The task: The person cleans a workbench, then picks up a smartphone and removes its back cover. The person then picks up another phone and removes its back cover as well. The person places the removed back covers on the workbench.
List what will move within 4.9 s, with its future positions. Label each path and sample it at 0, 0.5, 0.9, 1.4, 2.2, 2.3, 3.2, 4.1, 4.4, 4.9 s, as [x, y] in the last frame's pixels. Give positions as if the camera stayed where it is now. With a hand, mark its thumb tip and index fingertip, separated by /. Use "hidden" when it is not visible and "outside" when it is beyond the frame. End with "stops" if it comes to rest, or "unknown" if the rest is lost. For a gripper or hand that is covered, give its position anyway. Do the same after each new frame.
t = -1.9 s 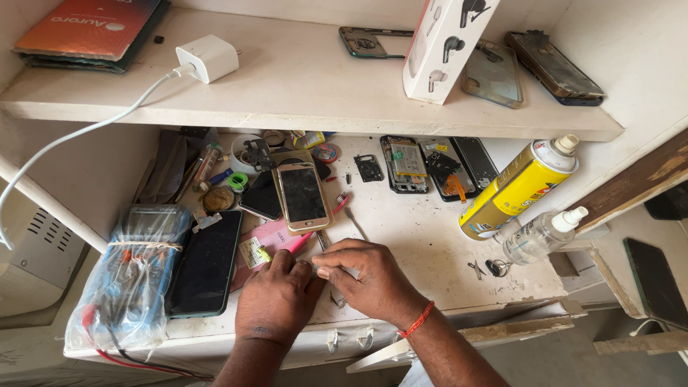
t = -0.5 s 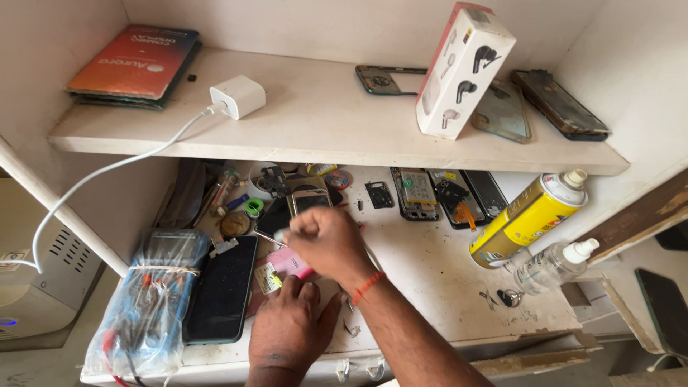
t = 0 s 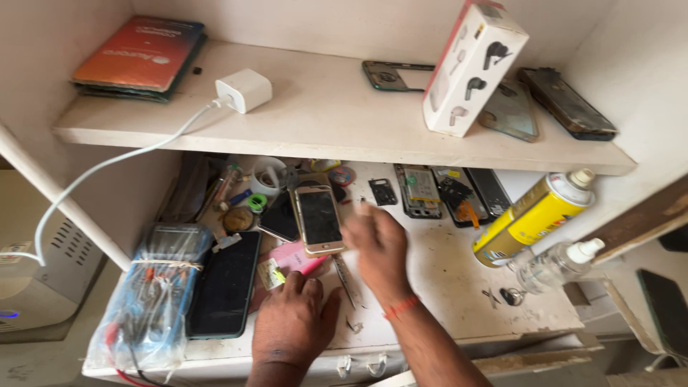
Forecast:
metal spudger: [417, 270] [417, 270] [417, 270] [417, 270] [423, 287] [420, 291] [356, 309] stops
left hand: [337, 295]/[316, 297] [336, 294]/[323, 297] [344, 292]/[329, 297] [370, 311]/[334, 297] [343, 302]/[330, 298] [338, 300]/[328, 299] [368, 310]/[331, 274] [343, 314]/[335, 290] [337, 307]/[333, 283] [333, 306]/[329, 286]
right hand: [361, 212]/[353, 225] [407, 313]/[413, 270] [416, 264]/[428, 232] [423, 262]/[430, 226] [435, 361]/[413, 297] [437, 373]/[403, 310] [426, 349]/[397, 297] [380, 289]/[378, 242] [376, 340]/[359, 282] [360, 365]/[354, 287]

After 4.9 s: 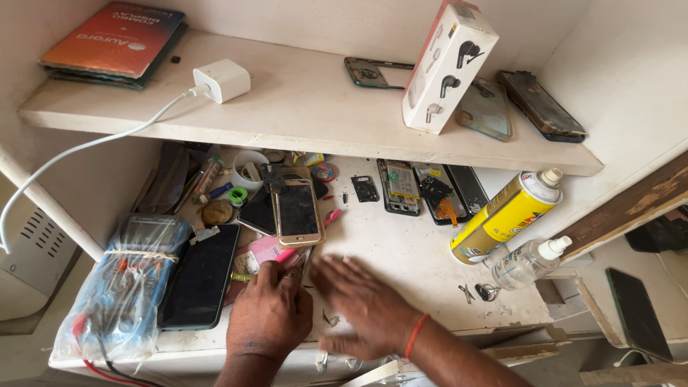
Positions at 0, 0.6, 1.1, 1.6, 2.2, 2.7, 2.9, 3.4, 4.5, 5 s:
pink toothbrush: [294, 249] [294, 249] [294, 249] [294, 249] [294, 249] [294, 249] [294, 249] [290, 253] [294, 260] [357, 291]
metal spudger: [306, 266] [306, 266] [306, 266] [306, 266] [306, 266] [306, 266] [306, 266] [325, 305] [426, 265] [399, 294]
metal tweezers: [299, 259] [299, 259] [299, 259] [299, 259] [299, 259] [299, 259] [299, 259] [299, 259] [405, 270] [391, 283]
yellow-green screwdriver: [242, 277] [242, 277] [242, 277] [242, 277] [242, 277] [242, 277] [242, 277] [271, 302] [285, 257] [347, 315]
left hand: [299, 291]/[297, 273] [288, 289]/[285, 279] [280, 279]/[281, 262] [277, 275]/[274, 277] [297, 308]/[283, 282] outside outside [249, 311]/[261, 297] [283, 273]/[263, 265] [352, 335]/[352, 346]
right hand: [321, 346]/[321, 273] [347, 364]/[356, 293] [310, 379]/[293, 347] [326, 332]/[321, 305] [344, 354]/[312, 353] [410, 377]/[353, 378] [348, 382]/[344, 355] [356, 295]/[345, 292] [411, 267]/[397, 265] [388, 305]/[384, 308]

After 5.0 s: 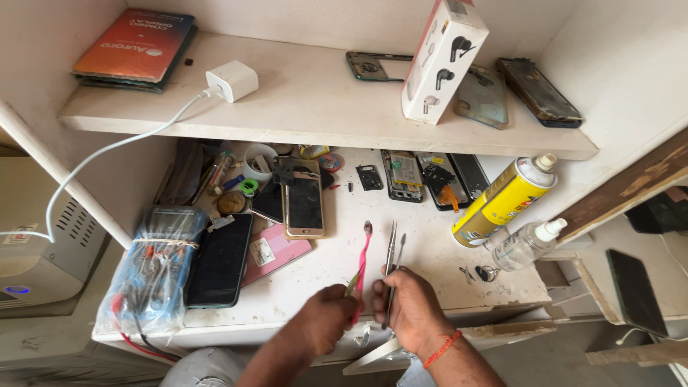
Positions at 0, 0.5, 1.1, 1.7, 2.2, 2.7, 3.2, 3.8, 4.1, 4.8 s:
pink toothbrush: [362, 269] [399, 271] [440, 222] [443, 237] stops
metal spudger: [397, 267] [411, 251] [431, 221] [431, 230] stops
metal tweezers: [389, 258] [404, 259] [422, 244] [436, 232] stops
yellow-green screwdriver: [353, 284] [374, 283] [444, 287] [452, 268] stops
left hand: [357, 300]/[357, 310] [351, 277]/[351, 291] [329, 279]/[330, 261] [299, 290]/[302, 257] [296, 297]/[303, 267] [294, 295]/[300, 264] [288, 291]/[293, 260] [288, 292]/[292, 265] [288, 298]/[294, 270] [285, 302]/[290, 274]
right hand: [387, 277]/[384, 279] [400, 252]/[385, 270] [433, 239]/[447, 244] [337, 246]/[351, 209] [329, 309]/[320, 251] [324, 335]/[310, 293] [332, 355]/[320, 284] [322, 345]/[310, 276] [333, 257]/[342, 208] [314, 363]/[307, 309]

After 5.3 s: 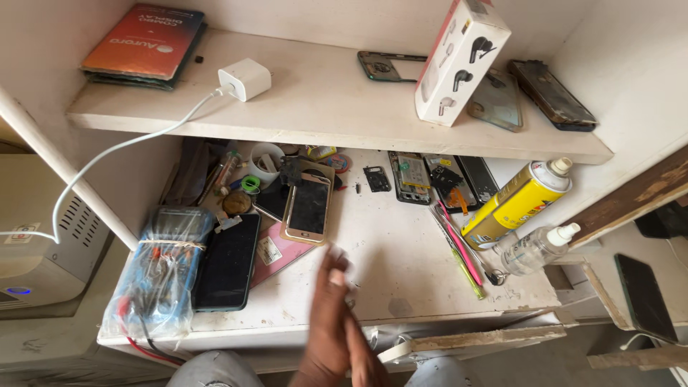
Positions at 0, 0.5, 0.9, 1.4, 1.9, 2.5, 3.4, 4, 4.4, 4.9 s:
smartphone in rainbow GOOD cover: [554, 92] [554, 92] [554, 92] [554, 92] [554, 92] [554, 92] [554, 92] [554, 92] [550, 85] [577, 70]
left hand: [339, 281]/[329, 248] [334, 307]/[348, 272] [426, 339]/[422, 305] [350, 319]/[334, 290] [300, 304]/[284, 288] [337, 282]/[323, 280] [330, 284]/[320, 299] [332, 279]/[323, 295] [334, 269]/[326, 285] [332, 265]/[324, 283]
right hand: [345, 353]/[338, 293] [400, 307]/[407, 266] [387, 306]/[390, 281] [380, 320]/[386, 293] [379, 305]/[384, 281] [359, 251]/[367, 209] [351, 365]/[354, 316] [526, 189]/[539, 167] [542, 112]/[572, 95] [578, 90]/[608, 71]

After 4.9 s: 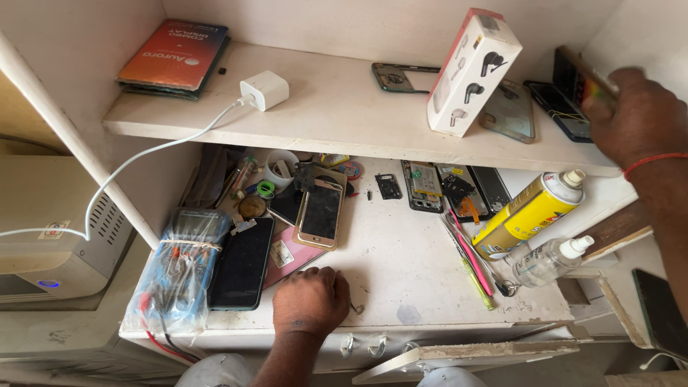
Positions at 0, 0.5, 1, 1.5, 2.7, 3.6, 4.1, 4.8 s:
smartphone in rainbow GOOD cover: [587, 85] [599, 71] [578, 95] [576, 92] [379, 292] [365, 282] [366, 283] [376, 283]
left hand: [336, 276]/[327, 292] [333, 278]/[324, 294] [332, 281]/[324, 298] [331, 280]/[322, 297] [305, 268]/[315, 264] [342, 281]/[311, 269] [356, 289]/[313, 267] [362, 290]/[320, 262]
right hand: [585, 106]/[616, 88] [620, 62]/[638, 59] [601, 92]/[629, 94] [556, 130]/[626, 96] [391, 329]/[410, 271] [398, 288]/[408, 267] [401, 288]/[423, 272] [406, 290]/[430, 278]

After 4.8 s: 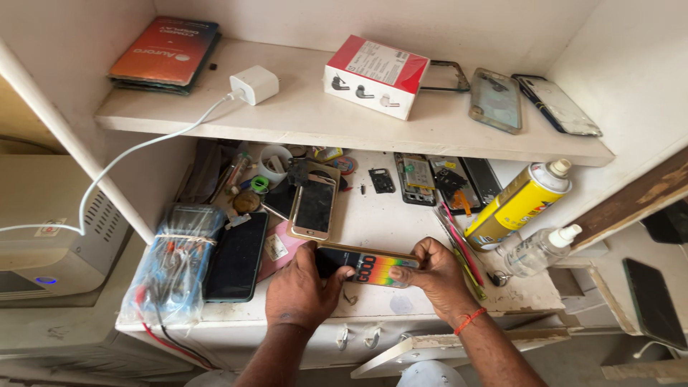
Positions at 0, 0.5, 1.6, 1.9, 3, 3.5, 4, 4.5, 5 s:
smartphone in rainbow GOOD cover: [367, 267] [368, 267] [368, 269] [367, 270] [362, 275] [347, 261] [344, 256] [350, 251] [348, 252]
left hand: [352, 272]/[311, 246] [355, 269]/[312, 248] [355, 272]/[312, 253] [353, 274]/[311, 256] [349, 278]/[306, 250] [339, 274]/[298, 246] [336, 269]/[300, 254] [336, 265]/[299, 256] [333, 259]/[295, 239]
right hand: [395, 272]/[418, 261] [394, 272]/[419, 263] [388, 280]/[417, 268] [387, 281]/[417, 271] [393, 290]/[403, 269] [342, 284]/[347, 251] [351, 269]/[354, 231] [392, 246]/[397, 227] [388, 234]/[384, 229]

